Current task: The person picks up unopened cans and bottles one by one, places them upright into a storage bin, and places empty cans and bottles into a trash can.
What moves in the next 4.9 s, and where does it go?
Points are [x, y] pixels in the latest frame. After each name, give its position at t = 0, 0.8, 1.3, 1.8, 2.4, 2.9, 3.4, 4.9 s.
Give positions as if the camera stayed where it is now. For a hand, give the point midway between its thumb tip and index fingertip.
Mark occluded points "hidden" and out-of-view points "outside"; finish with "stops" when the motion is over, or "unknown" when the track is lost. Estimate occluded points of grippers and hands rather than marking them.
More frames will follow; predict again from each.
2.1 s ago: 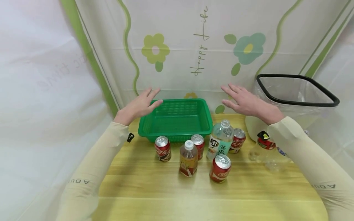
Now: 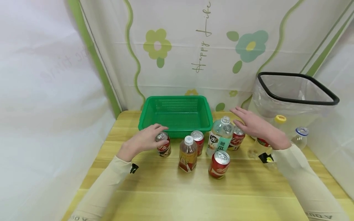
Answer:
left hand: [167, 137] [167, 141] [168, 141] [167, 143] stops
right hand: [233, 117] [234, 123] [234, 123] [233, 124] stops

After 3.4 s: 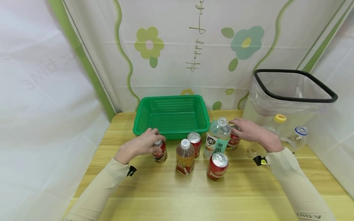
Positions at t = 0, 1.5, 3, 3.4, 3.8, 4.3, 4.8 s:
red Coca-Cola can: [160, 151] [162, 151] [156, 114] [154, 106] [155, 107] [155, 108] [155, 110]
left hand: [162, 147] [162, 149] [155, 105] [154, 99] [156, 100] [157, 102] [157, 104]

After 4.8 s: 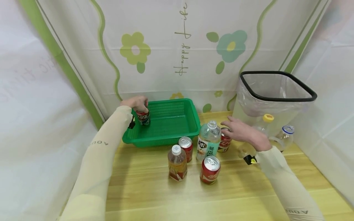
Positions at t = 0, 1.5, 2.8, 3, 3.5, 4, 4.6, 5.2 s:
red Coca-Cola can: [144, 117] [134, 115] stops
left hand: [146, 109] [164, 119] [185, 142] [186, 144] [188, 146] stops

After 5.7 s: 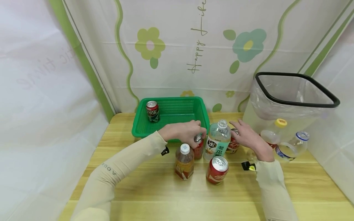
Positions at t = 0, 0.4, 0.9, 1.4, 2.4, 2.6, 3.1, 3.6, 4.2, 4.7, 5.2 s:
red Coca-Cola can: [198, 147] [197, 141] [193, 131] [181, 120] [157, 117] [155, 116] [151, 120] [152, 121] [152, 122] [147, 123] [147, 123]
left hand: [200, 143] [200, 137] [196, 125] [183, 112] [160, 108] [158, 109] [153, 111] [154, 113] [158, 112] [177, 113] [200, 134]

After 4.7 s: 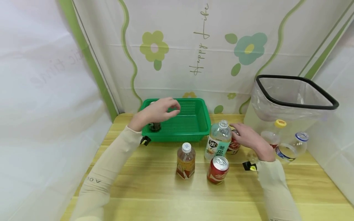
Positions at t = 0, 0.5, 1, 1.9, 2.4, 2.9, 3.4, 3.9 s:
left hand: [179, 113] [201, 132] [214, 146] [229, 169] [230, 171] [228, 172] [226, 173] [224, 168]

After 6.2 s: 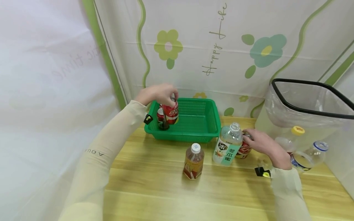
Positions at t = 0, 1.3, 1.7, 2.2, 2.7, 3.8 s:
red Coca-Cola can: [171, 111] [162, 121] [160, 122] [159, 122] [159, 122] [161, 125]
left hand: [175, 103] [166, 115] [165, 117] [165, 120] [166, 120] [191, 115]

